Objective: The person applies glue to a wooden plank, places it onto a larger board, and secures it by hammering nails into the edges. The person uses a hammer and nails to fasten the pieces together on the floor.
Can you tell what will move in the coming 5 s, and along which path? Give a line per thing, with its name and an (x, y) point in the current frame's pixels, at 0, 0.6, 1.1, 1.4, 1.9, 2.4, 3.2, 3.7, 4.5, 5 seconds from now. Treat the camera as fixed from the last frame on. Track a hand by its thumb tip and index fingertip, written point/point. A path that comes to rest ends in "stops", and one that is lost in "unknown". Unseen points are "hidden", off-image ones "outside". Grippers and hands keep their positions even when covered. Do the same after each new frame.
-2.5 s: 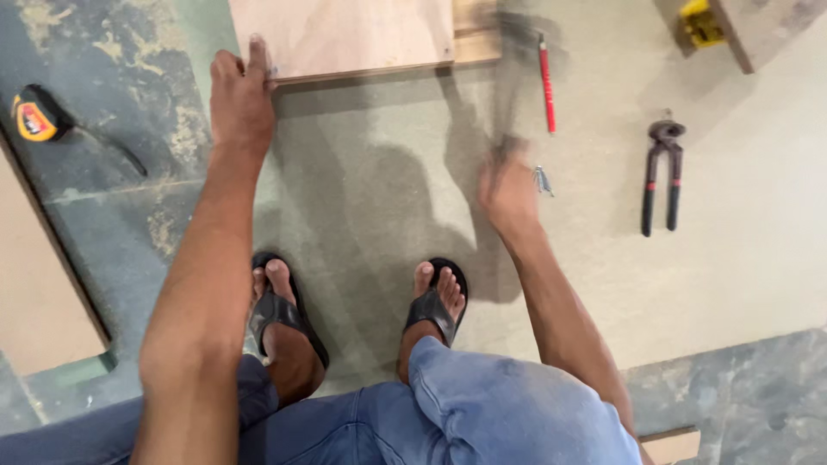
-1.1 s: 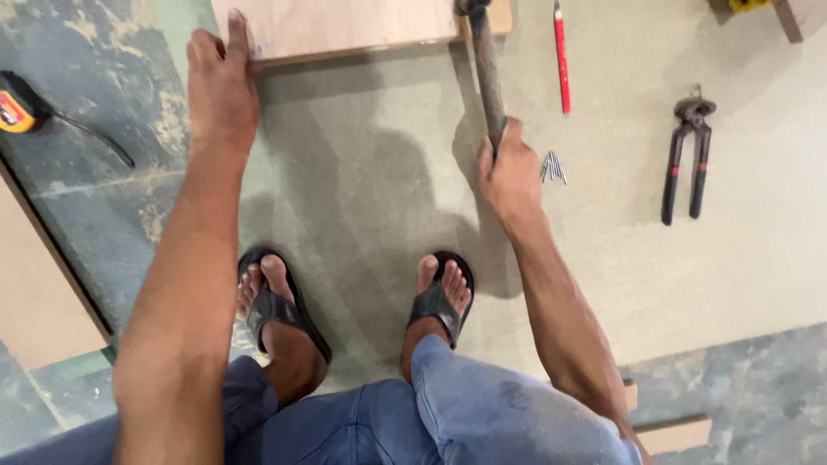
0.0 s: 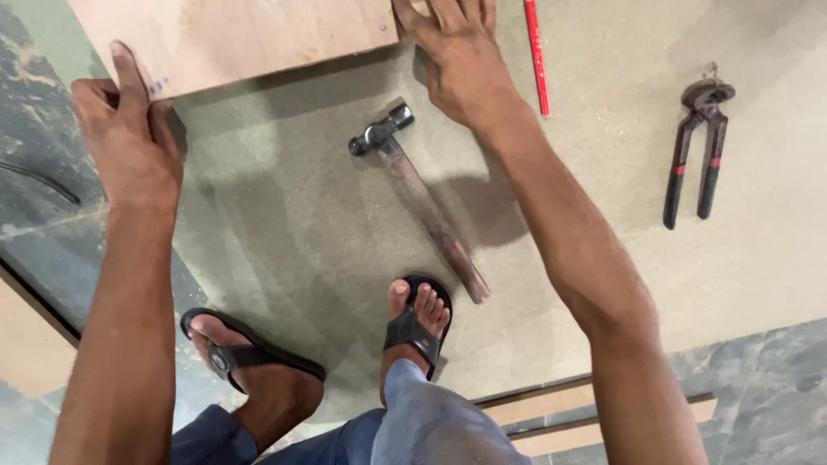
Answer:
left hand: (117, 65)/(128, 107) (131, 81)/(139, 109) (167, 108)/(148, 57) (169, 105)/(146, 52) (171, 112)/(145, 62) (169, 109)/(142, 59) (168, 107)/(151, 58) (168, 108)/(142, 59) (176, 109)/(159, 63) (184, 105)/(165, 78)
right hand: (438, 57)/(392, 2) (430, 48)/outside (463, 48)/outside (466, 66)/(412, 6) (432, 66)/(418, 1) (454, 61)/(409, 2) (463, 73)/(447, 24) (452, 37)/outside (329, 100)/(406, 52) (307, 111)/(364, 60)

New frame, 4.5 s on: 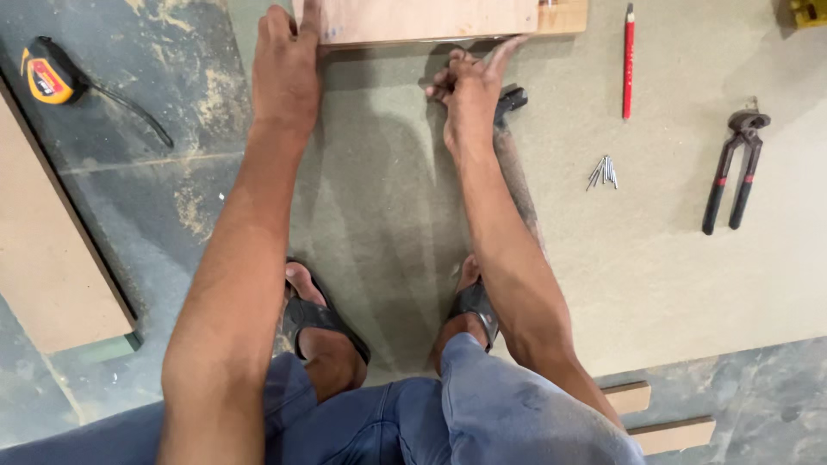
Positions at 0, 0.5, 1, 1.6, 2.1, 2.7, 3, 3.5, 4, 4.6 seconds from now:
left hand: (307, 45)/outside (317, 41)/(311, 12) (314, 38)/(311, 20) (303, 38)/(312, 3) (296, 41)/(312, 3) (308, 35)/(310, 3) (299, 38)/outside (299, 34)/outside (292, 42)/outside (293, 25)/outside
right hand: (456, 59)/(526, 32) (426, 69)/(482, 34) (385, 86)/(427, 34) (467, 57)/(496, 29) (415, 58)/(456, 32) (399, 63)/(437, 30) (426, 65)/(467, 36) (463, 62)/(513, 42) (492, 12)/(492, 5) (492, 45)/(466, 46)

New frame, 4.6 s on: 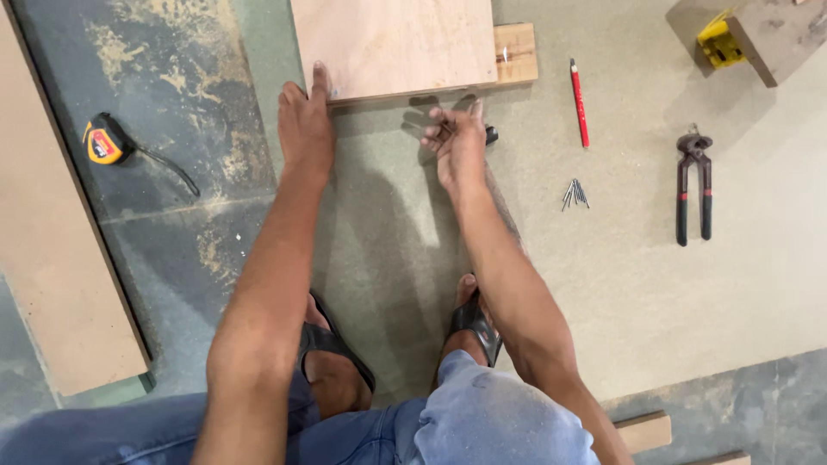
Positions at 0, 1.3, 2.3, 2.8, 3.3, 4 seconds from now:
left hand: (307, 113)/(318, 66) (415, 49)/(410, 45) (406, 115)/(423, 64) (411, 112)/(424, 60) (416, 112)/(428, 58) (421, 107)/(435, 53)
right hand: (465, 107)/(444, 111) (547, 172)/(537, 137) (536, 64)/(533, 20) (536, 100)/(498, 57) (525, 114)/(496, 72) (534, 101)/(531, 35)

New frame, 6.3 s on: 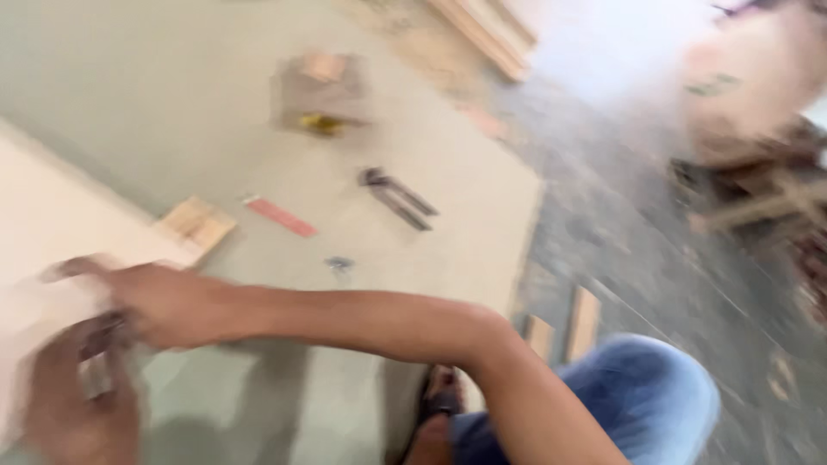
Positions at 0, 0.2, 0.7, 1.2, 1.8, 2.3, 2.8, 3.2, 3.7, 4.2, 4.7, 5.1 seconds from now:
ball-peen hammer with wooden handle: hidden hidden (211, 265) (81, 325) outside outside outside (33, 337) (157, 331) (122, 382) (123, 368) (132, 350)
left hand: (108, 375)/(91, 350) (147, 343)/(138, 321) outside outside outside outside outside outside outside outside outside outside
right hand: (130, 327)/(111, 316) (153, 309)/(113, 276) (227, 267)/(230, 232) (102, 306)/(109, 285) (57, 366)/(45, 332) (72, 377)/(66, 336) (102, 359)/(105, 322) (111, 336)/(117, 309) (216, 319)/(203, 285) (157, 369)/(126, 336) (144, 367)/(119, 332) (158, 353)/(144, 319)

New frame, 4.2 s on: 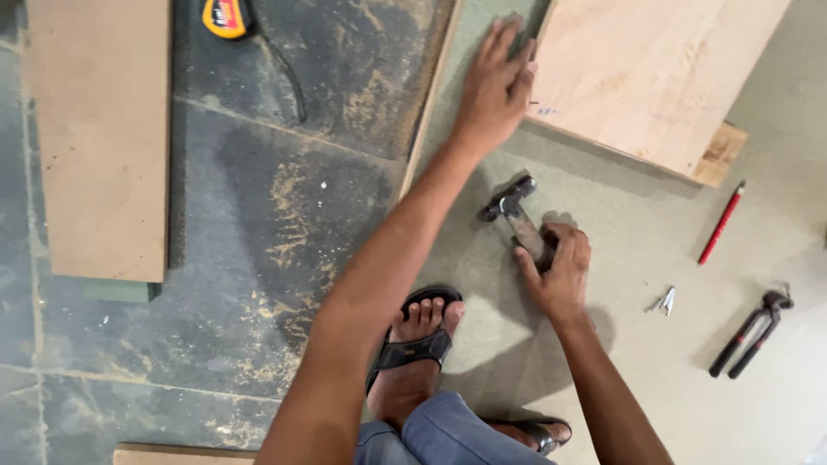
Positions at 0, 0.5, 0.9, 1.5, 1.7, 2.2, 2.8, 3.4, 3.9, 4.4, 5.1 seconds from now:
ball-peen hammer with wooden handle: (535, 245) (539, 240) (544, 236) (597, 189) (599, 192) (612, 210) (598, 198) (603, 185) (613, 197) (569, 173) (752, 309)
left hand: (530, 72)/(537, 41) (485, 120)/(517, 85) (508, 113)/(530, 44) (513, 111)/(541, 54) (513, 112)/(541, 55) (515, 115)/(542, 55) (512, 110)/(540, 55) (515, 113)/(547, 57) (531, 119)/(563, 78) (538, 155)/(550, 105) (536, 157)/(552, 108)
right hand: (519, 250)/(550, 224) (520, 241)/(551, 218) (529, 245)/(559, 228) (577, 223)/(586, 215) (586, 233)/(609, 220) (584, 256)/(589, 264) (580, 235)/(594, 232) (581, 222)/(599, 221) (594, 228)/(603, 229) (566, 204)/(588, 197) (603, 254)/(626, 245)

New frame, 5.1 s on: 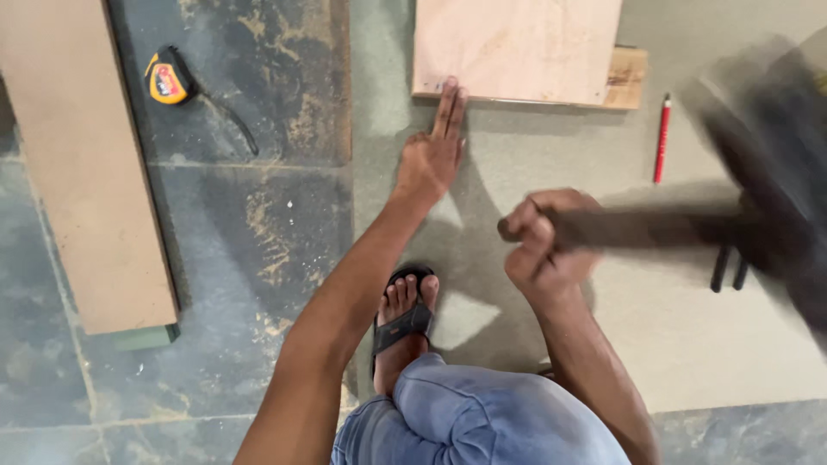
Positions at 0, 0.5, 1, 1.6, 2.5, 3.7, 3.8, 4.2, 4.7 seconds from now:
ball-peen hammer with wooden handle: (659, 227) (587, 219) (602, 238) (509, 142) (572, 185) (565, 192) stops
left hand: (458, 141)/(454, 93) (458, 144)/(454, 98) (462, 136)/(458, 88) (440, 110)/(441, 67) (425, 91)/(445, 34) (386, 98)/(383, 53) (382, 97)/(372, 52) (376, 95)/(378, 57) (373, 98)/(377, 61)
right hand: (516, 215)/(532, 201) (497, 212)/(504, 217) (499, 203)/(497, 209) (497, 171)/(514, 159) (544, 214)/(568, 210) (513, 109)/(551, 87) (512, 110)/(543, 88) (479, 111)/(516, 90) (445, 108)/(468, 83)

